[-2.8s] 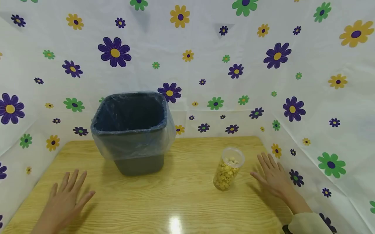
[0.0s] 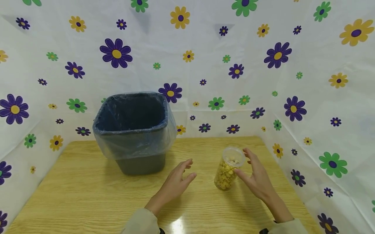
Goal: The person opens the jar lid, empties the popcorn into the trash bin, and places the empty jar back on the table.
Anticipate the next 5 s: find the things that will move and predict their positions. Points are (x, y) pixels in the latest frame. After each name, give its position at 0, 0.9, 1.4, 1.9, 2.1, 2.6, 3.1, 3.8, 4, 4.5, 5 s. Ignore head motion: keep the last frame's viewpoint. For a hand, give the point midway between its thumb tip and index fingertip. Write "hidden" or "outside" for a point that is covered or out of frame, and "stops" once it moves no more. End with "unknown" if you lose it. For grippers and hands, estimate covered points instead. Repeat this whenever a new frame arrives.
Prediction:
clear plastic popcorn jar: (228, 170) (228, 170) (225, 172) (217, 171) (215, 171) (212, 168) (208, 164) (205, 168) (205, 169) (205, 173) (204, 179)
translucent round jar lid: (233, 156) (234, 156) (231, 158) (227, 158) (226, 158) (224, 155) (221, 151) (221, 158) (220, 159) (219, 161) (219, 165)
left hand: (195, 164) (212, 167) (216, 169) (216, 170) (215, 170) (214, 168) (209, 164) (206, 166) (206, 168) (207, 171) (208, 179)
right hand: (239, 157) (235, 155) (231, 158) (226, 158) (224, 158) (223, 155) (220, 151) (218, 155) (218, 157) (215, 160) (215, 163)

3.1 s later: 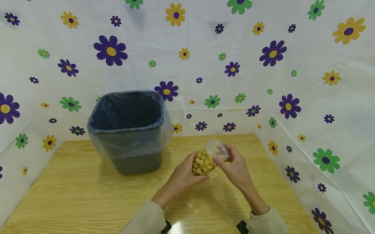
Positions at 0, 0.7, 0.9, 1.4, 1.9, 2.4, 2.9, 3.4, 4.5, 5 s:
clear plastic popcorn jar: (204, 162) (201, 166) (202, 167) (201, 172) (201, 177) (197, 169) (198, 168) (197, 170) (194, 180) (190, 168)
translucent round jar lid: (217, 150) (217, 156) (217, 157) (216, 159) (215, 163) (209, 157) (210, 156) (210, 157) (210, 168) (203, 156)
left hand: (205, 162) (203, 164) (203, 166) (204, 169) (205, 177) (199, 168) (199, 167) (198, 168) (199, 180) (192, 168)
right hand: (216, 149) (215, 153) (214, 155) (211, 158) (212, 161) (216, 150) (213, 151) (209, 154) (207, 165) (219, 150)

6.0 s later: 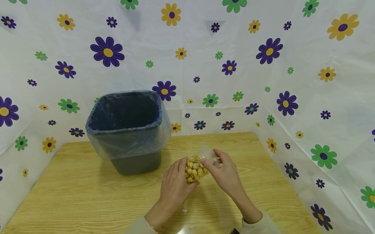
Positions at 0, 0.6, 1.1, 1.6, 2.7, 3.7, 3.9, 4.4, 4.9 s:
clear plastic popcorn jar: (194, 169) (194, 171) (191, 176) (188, 179) (180, 180) (159, 179) (155, 179) (154, 180) (153, 181)
translucent round jar lid: (209, 157) (209, 159) (207, 162) (204, 166) (212, 163) (226, 158) (227, 158) (222, 166) (218, 172)
left hand: (194, 169) (195, 171) (193, 175) (191, 177) (182, 179) (163, 177) (160, 177) unknown
right hand: (208, 153) (206, 155) (203, 159) (200, 162) (208, 160) (222, 155) (223, 156) (219, 163) (216, 169)

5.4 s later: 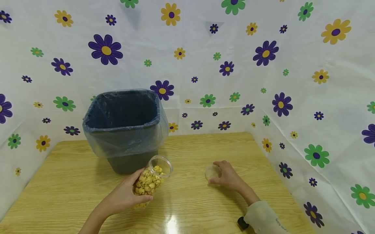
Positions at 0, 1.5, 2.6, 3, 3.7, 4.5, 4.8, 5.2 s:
clear plastic popcorn jar: (150, 180) (142, 179) (136, 176) (132, 172) (130, 173) (104, 163) (85, 154) (60, 129)
left hand: (154, 178) (147, 177) (141, 175) (137, 172) (134, 173) (109, 161) (91, 152) (68, 128)
right hand: (211, 171) (206, 152) (173, 116) (163, 113) (156, 116) stops

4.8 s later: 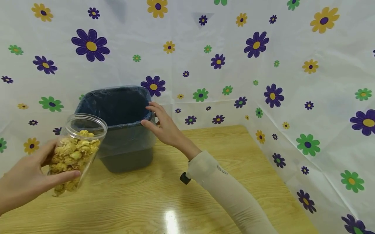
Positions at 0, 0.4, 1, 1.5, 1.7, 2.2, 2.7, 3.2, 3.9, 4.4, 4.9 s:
clear plastic popcorn jar: (74, 155) (45, 131) (52, 109) (63, 103) (66, 104) (67, 103) (69, 104) (70, 105) (69, 106) (67, 106) (65, 105)
left hand: (80, 153) (53, 130) (57, 109) (64, 106) (66, 106) (68, 106) (73, 106) (75, 108) stops

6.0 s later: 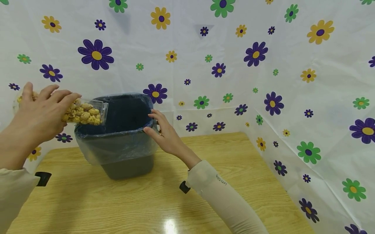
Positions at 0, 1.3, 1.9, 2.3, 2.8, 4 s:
clear plastic popcorn jar: (66, 109) (67, 110) (69, 110) (73, 110) (74, 107) (72, 110)
left hand: (77, 111) (77, 109) (79, 110) (84, 109) (84, 107) (81, 111)

